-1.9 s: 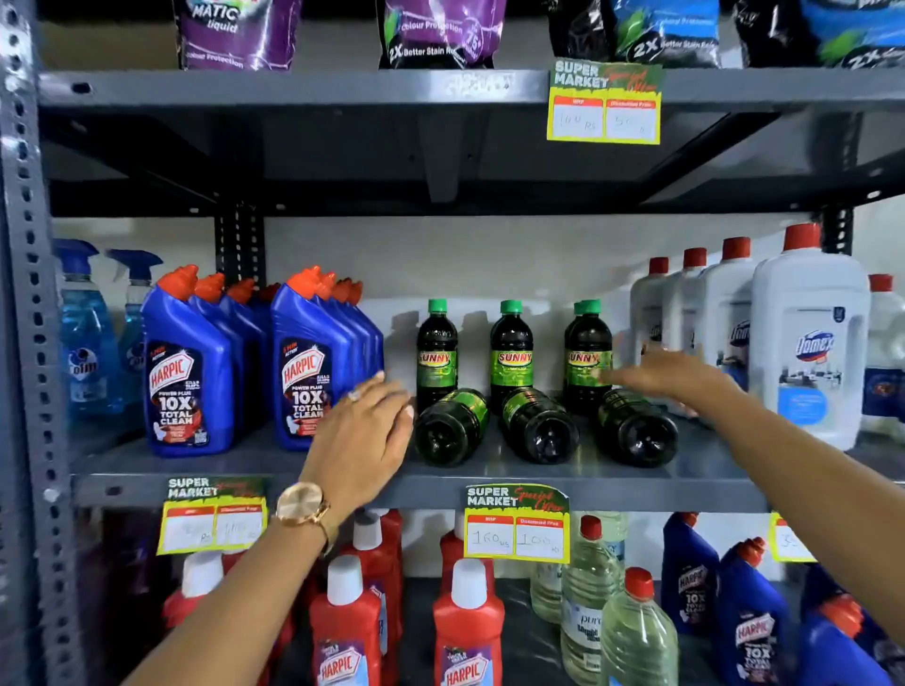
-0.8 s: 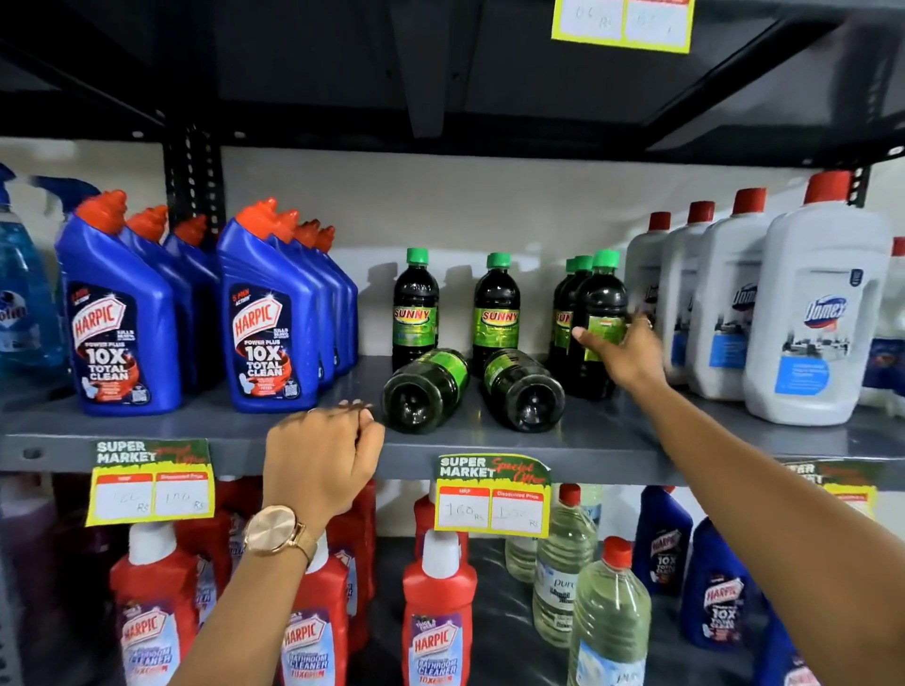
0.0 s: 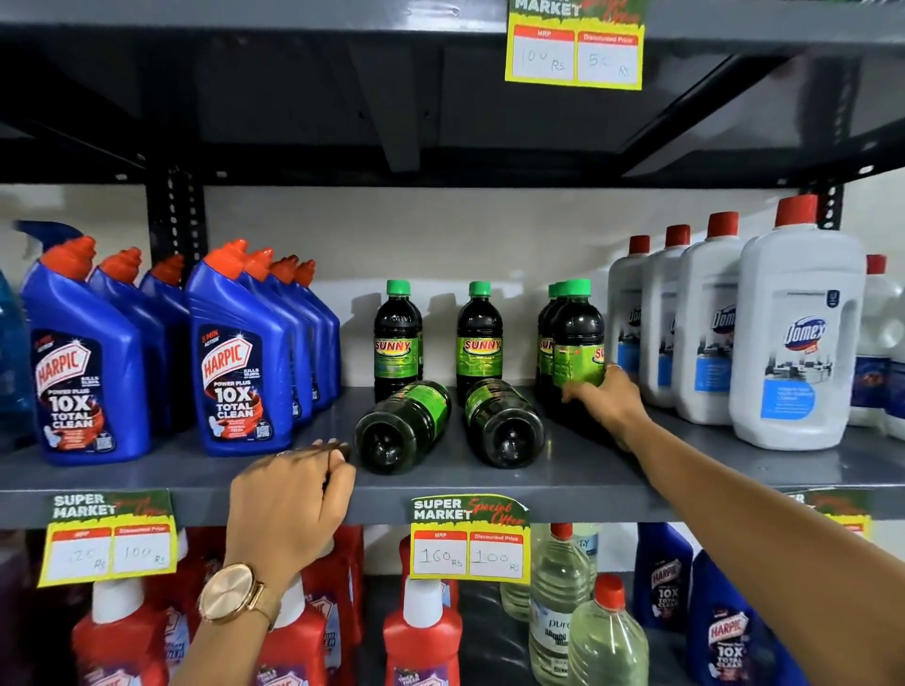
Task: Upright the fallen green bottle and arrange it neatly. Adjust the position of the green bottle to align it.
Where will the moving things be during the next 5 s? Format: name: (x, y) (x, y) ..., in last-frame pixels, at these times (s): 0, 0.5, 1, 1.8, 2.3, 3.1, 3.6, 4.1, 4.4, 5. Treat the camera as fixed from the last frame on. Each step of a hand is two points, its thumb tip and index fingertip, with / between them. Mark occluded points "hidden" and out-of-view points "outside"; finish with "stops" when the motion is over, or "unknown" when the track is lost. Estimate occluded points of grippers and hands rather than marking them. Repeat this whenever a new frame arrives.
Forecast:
dark Sunny bottle with green cap and label: (501, 421) (501, 421) (501, 421) (497, 366) (489, 359) (487, 356) stops
dark Sunny bottle with green cap and label: (403, 426) (403, 426) (403, 426) (403, 426) (403, 426) (403, 426) (403, 426) (403, 426) (403, 426) (406, 403)
right hand: (563, 399)/(576, 384) (555, 400)/(589, 388) (576, 327)/(615, 340) (480, 349)/(517, 365) (468, 384)/(494, 372) (462, 389)/(490, 382) (469, 398)/(493, 391) (461, 403)/(509, 386) (442, 346)/(481, 391) (383, 370)/(410, 396)

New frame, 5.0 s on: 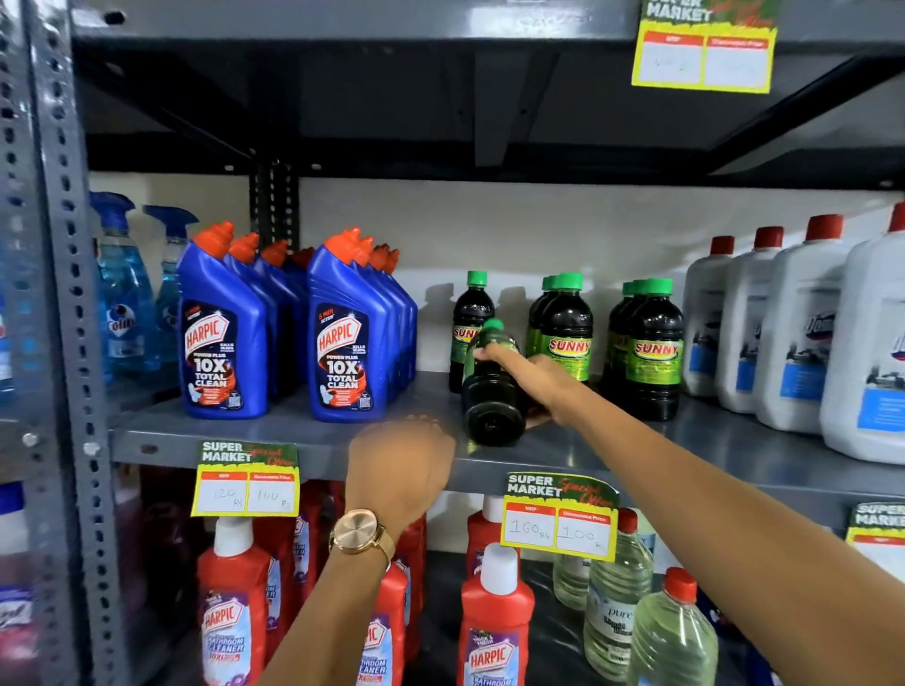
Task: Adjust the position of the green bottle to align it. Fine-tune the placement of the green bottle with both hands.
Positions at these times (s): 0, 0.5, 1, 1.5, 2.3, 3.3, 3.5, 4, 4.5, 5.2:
dark Sunny bottle with green cap and label: (493, 388) (473, 345) stops
left hand: (433, 435)/(423, 466) (435, 434)/(423, 463) (432, 435)/(425, 461) (434, 435)/(424, 464) (434, 436)/(424, 463) (501, 391)/(460, 370) (493, 395)/(466, 382) stops
right hand: (476, 354)/(496, 381) (442, 350)/(497, 339) (450, 376)/(480, 363) (446, 381)/(486, 365) (444, 389)/(497, 360) (533, 389)/(579, 374) (540, 392)/(576, 378) (539, 397)/(568, 379) (540, 395)/(573, 377) (541, 395)/(577, 379)

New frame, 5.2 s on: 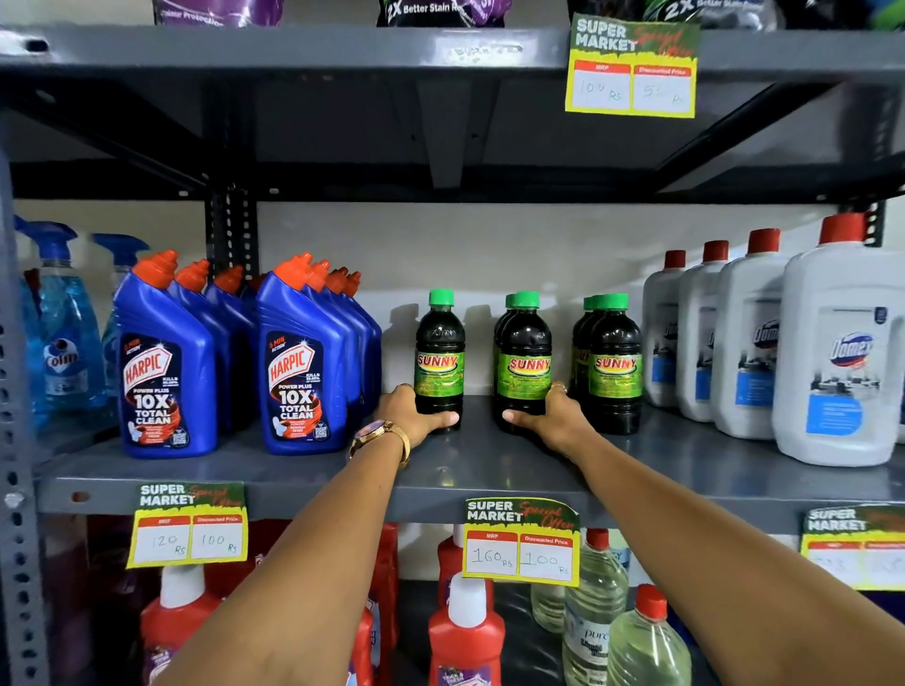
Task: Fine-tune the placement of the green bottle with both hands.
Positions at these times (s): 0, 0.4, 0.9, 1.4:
left hand: (459, 416)/(425, 402) (472, 447)/(434, 408) (568, 450)/(540, 442) (568, 449)/(544, 441)
right hand: (504, 414)/(540, 396) (551, 412)/(586, 420) (591, 418)/(626, 405) (598, 422)/(631, 405)

